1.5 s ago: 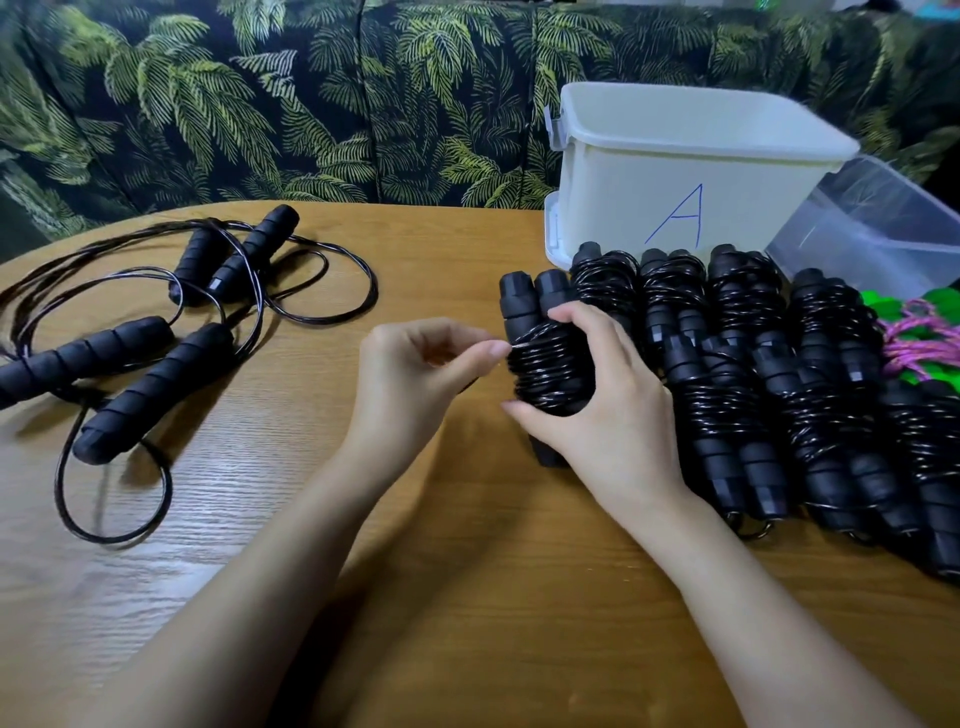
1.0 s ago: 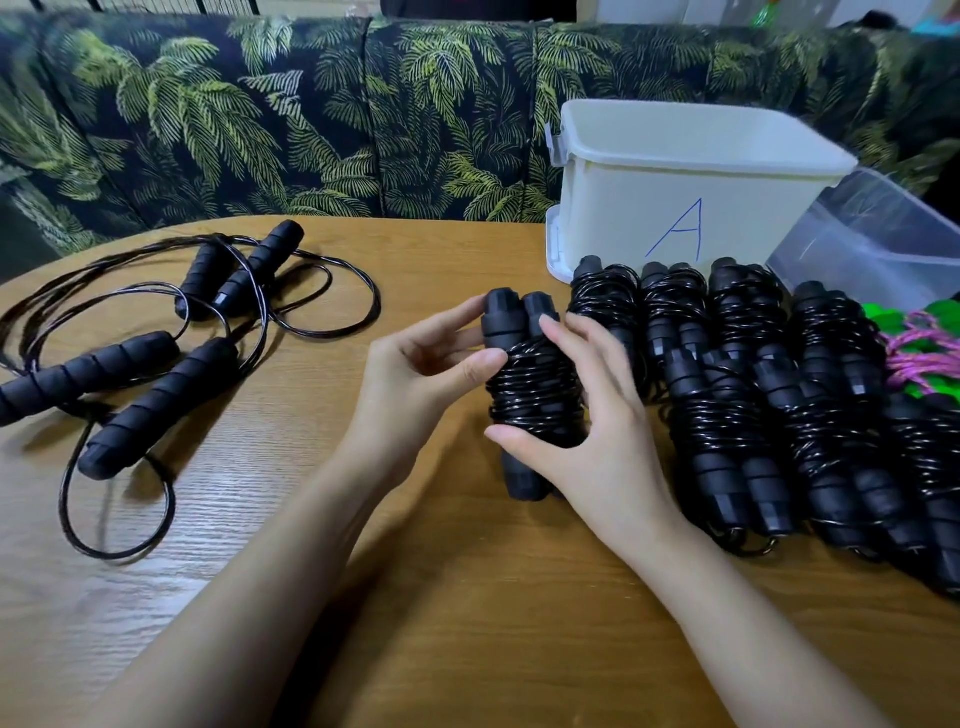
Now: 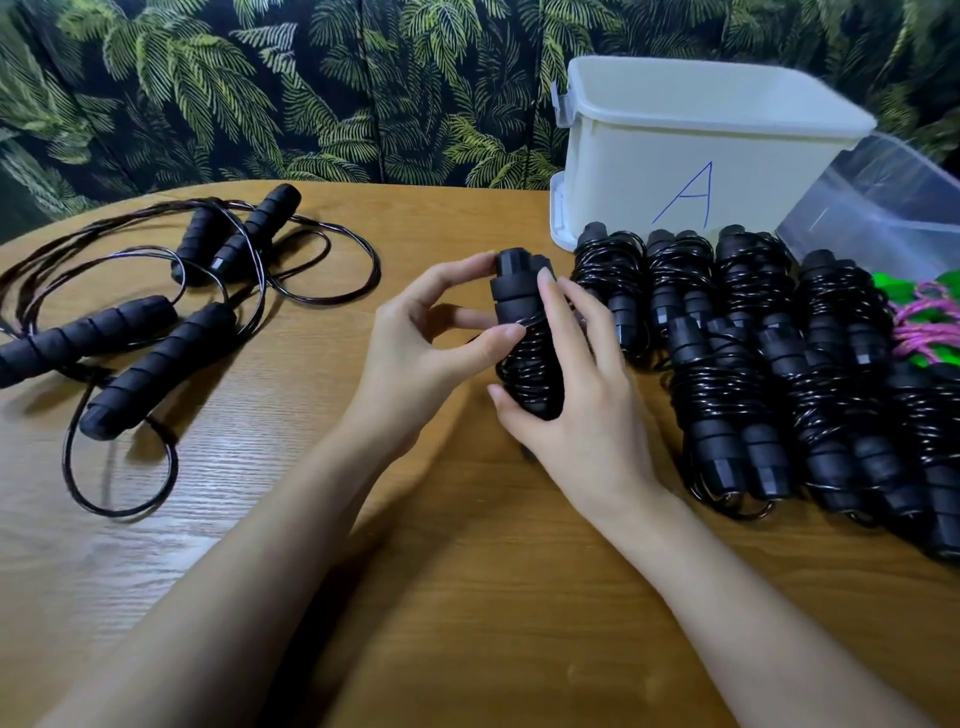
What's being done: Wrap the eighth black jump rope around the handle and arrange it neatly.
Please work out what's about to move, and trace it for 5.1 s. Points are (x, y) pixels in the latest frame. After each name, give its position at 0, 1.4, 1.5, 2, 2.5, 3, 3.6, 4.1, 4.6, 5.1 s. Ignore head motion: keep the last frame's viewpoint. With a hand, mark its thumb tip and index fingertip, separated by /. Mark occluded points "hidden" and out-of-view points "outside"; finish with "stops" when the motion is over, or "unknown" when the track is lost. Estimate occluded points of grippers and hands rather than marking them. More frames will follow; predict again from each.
black jump rope: (533, 348) (548, 340) (546, 342) (506, 362) (512, 353) (545, 345) (533, 356) (597, 414) (618, 400) (641, 397)
left hand: (519, 333)/(496, 259) (490, 295)/(492, 311) (474, 288)/(473, 315) (465, 278)/(434, 328) (447, 282)/(480, 312) (490, 306)/(474, 348) (471, 295)/(487, 271) (483, 331)/(478, 299) (486, 333)/(483, 320) (482, 341)/(484, 330)
right hand: (496, 381)/(551, 272) (517, 371)/(551, 282) (515, 375)/(536, 286) (516, 406)/(482, 332) (509, 385)/(519, 301) (526, 379)/(548, 285) (515, 416)/(555, 309) (593, 387)/(609, 320) (571, 418)/(589, 333) (590, 398)/(616, 324)

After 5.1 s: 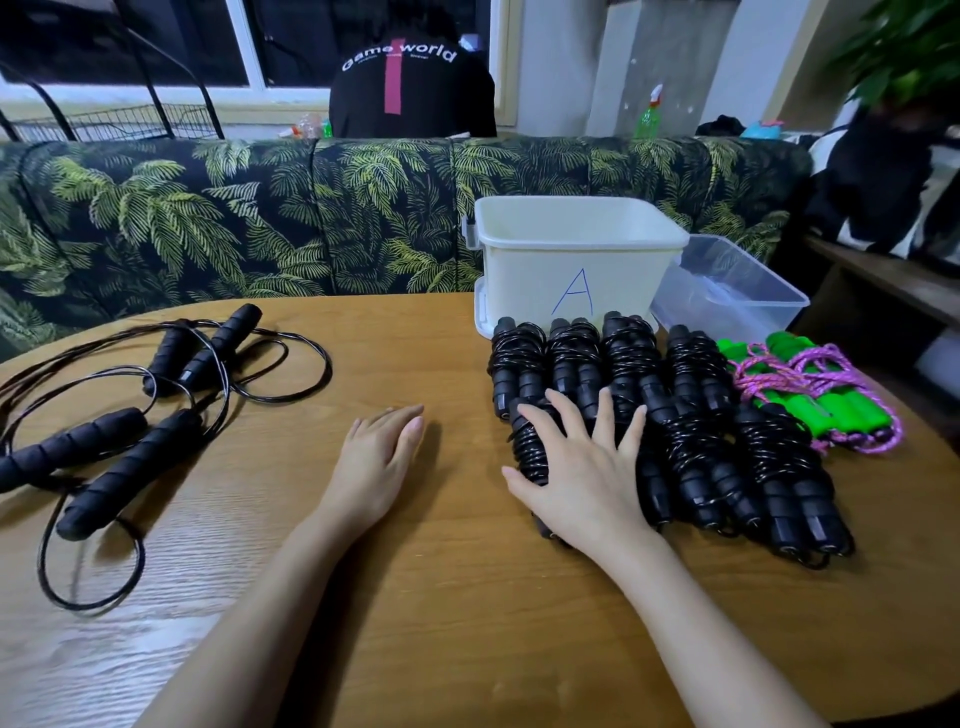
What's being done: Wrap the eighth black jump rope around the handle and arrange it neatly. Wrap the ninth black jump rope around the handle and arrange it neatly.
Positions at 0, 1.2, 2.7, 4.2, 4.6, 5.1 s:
black jump rope: (105, 459) (120, 456) (309, 523) (327, 522) (326, 513) (341, 505)
left hand: (415, 420)/(420, 411) (66, 461)/(67, 426) (291, 583)/(299, 528) (295, 581)/(301, 498) (295, 571)/(298, 490) (314, 554)/(319, 475)
right hand: (500, 457)/(518, 396) (199, 434)/(150, 417) (442, 375)/(434, 377) (427, 490)/(419, 456) (489, 371)/(482, 366) (429, 506)/(433, 473)

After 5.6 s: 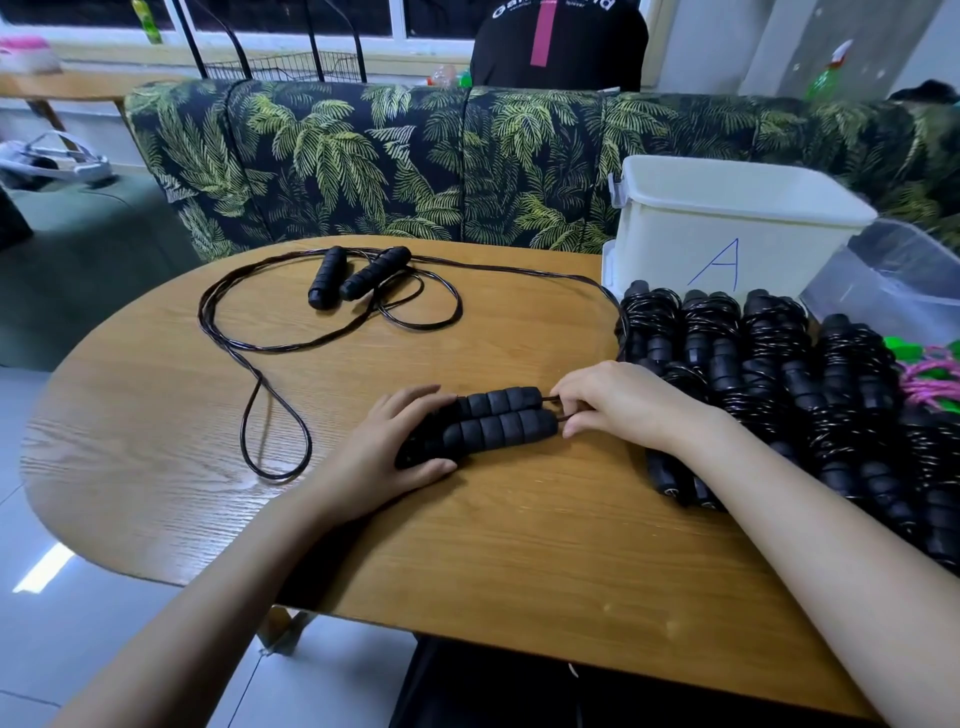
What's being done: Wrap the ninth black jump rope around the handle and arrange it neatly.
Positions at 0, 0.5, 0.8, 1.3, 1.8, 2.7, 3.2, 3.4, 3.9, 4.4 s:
black jump rope: (477, 425) (428, 419) (425, 404) (442, 406) (415, 403) (435, 400) (435, 406) (433, 403) (438, 401) (425, 354)
left hand: (453, 461)/(456, 393) (393, 453)/(404, 412) (392, 446)/(404, 402) (409, 445)/(420, 402) (381, 445)/(391, 404) (411, 435)/(423, 398) (438, 455)/(432, 393) (415, 433)/(426, 390) (423, 431)/(422, 374) (398, 385)/(393, 332)
right hand: (560, 435)/(589, 424) (502, 411)/(518, 387) (508, 398)/(542, 393) (539, 458)/(574, 462) (520, 465)/(562, 444) (426, 510)/(456, 519) (414, 536)/(416, 505) (450, 480)/(485, 492) (520, 462)/(548, 466) (540, 418)/(561, 425)

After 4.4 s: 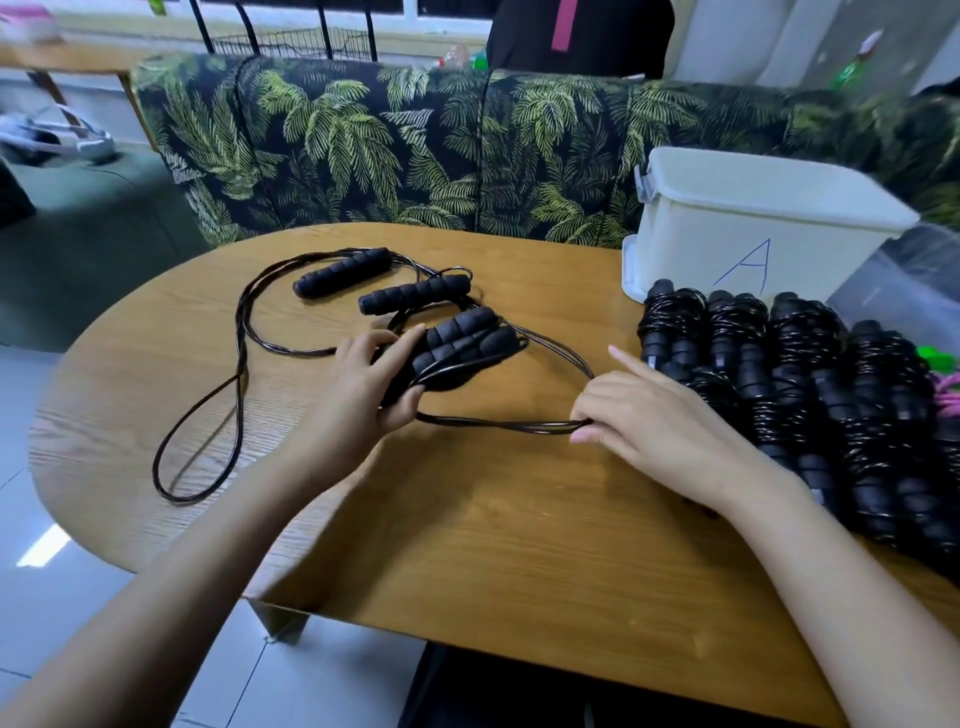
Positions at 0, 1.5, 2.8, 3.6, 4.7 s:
black jump rope: (447, 353) (470, 347) (481, 371) (523, 433) (491, 349)
black jump rope: (382, 285) (371, 293) (410, 298) stops
left hand: (419, 384)/(413, 328) (443, 397)/(425, 323) (492, 406)/(470, 327) (536, 465)/(512, 362) (536, 393)/(488, 309)
right hand: (567, 424)/(587, 431) (508, 414)/(503, 455) (582, 396)/(609, 397) (537, 310)/(556, 317) (514, 453)/(513, 431)

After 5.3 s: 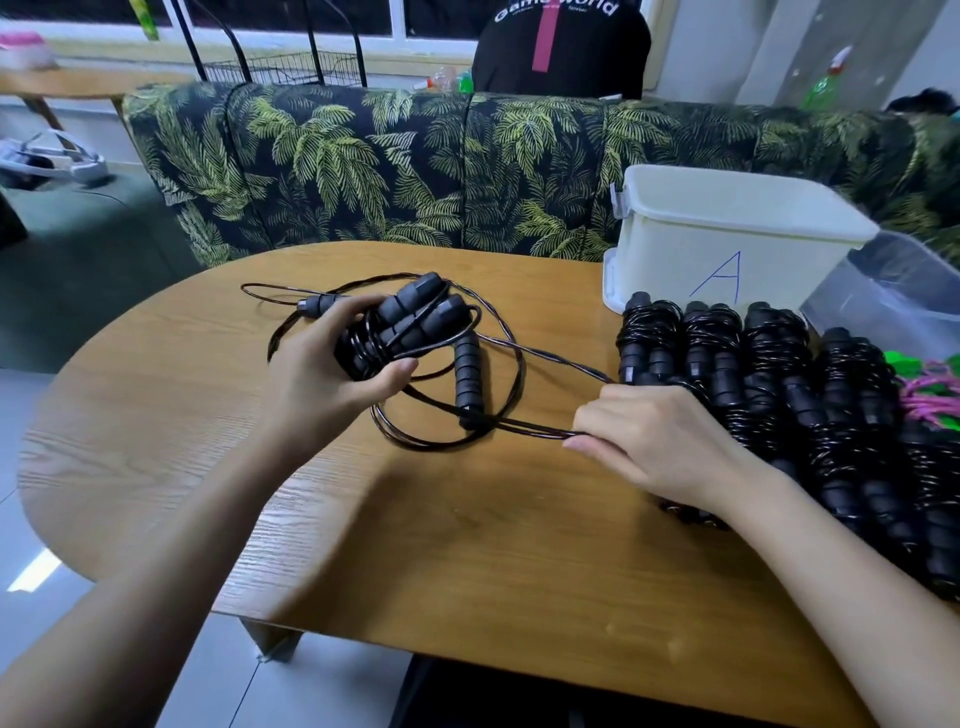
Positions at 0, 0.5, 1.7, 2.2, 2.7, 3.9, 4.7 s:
black jump rope: (390, 330) (404, 372) (473, 363) (482, 383) (522, 330) (565, 341) (565, 352)
left hand: (410, 362)/(395, 302) (418, 409)/(412, 328) (509, 393)/(477, 325) (510, 414)/(496, 360) (419, 283)/(512, 342) (546, 354)/(538, 337) (547, 360)/(534, 320)
right hand: (565, 424)/(597, 437) (575, 351)/(585, 372) (499, 422)/(494, 428) (495, 413)/(558, 313) (541, 364)/(567, 293) (535, 378)/(570, 301) (548, 397)/(577, 313)

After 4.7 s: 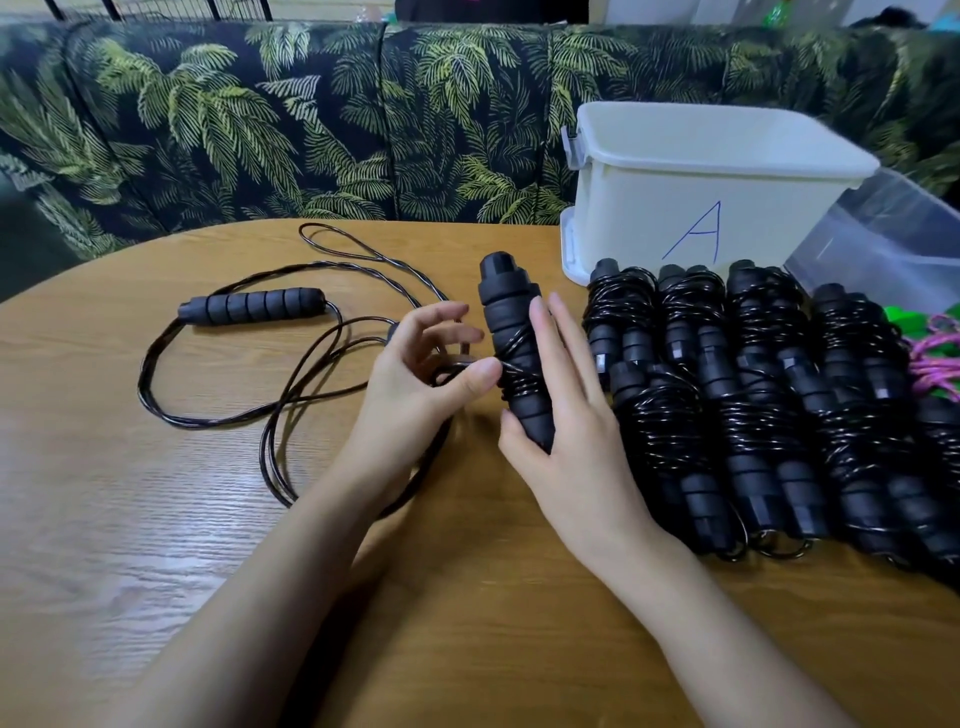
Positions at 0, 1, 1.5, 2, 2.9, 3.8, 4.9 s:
black jump rope: (519, 353) (538, 340) (556, 359) (555, 362) (570, 362) (562, 369) (549, 368)
left hand: (495, 367)/(476, 312) (545, 336)/(509, 304) (532, 342)/(511, 314) (536, 341)/(507, 290) (556, 356)/(532, 293) (552, 353)/(517, 272) (551, 359)/(508, 278)
right hand: (502, 412)/(530, 300) (537, 382)/(542, 279) (553, 388)/(586, 287) (580, 384)/(584, 288) (521, 411)/(591, 298) (540, 397)/(580, 294) (526, 395)/(582, 294)

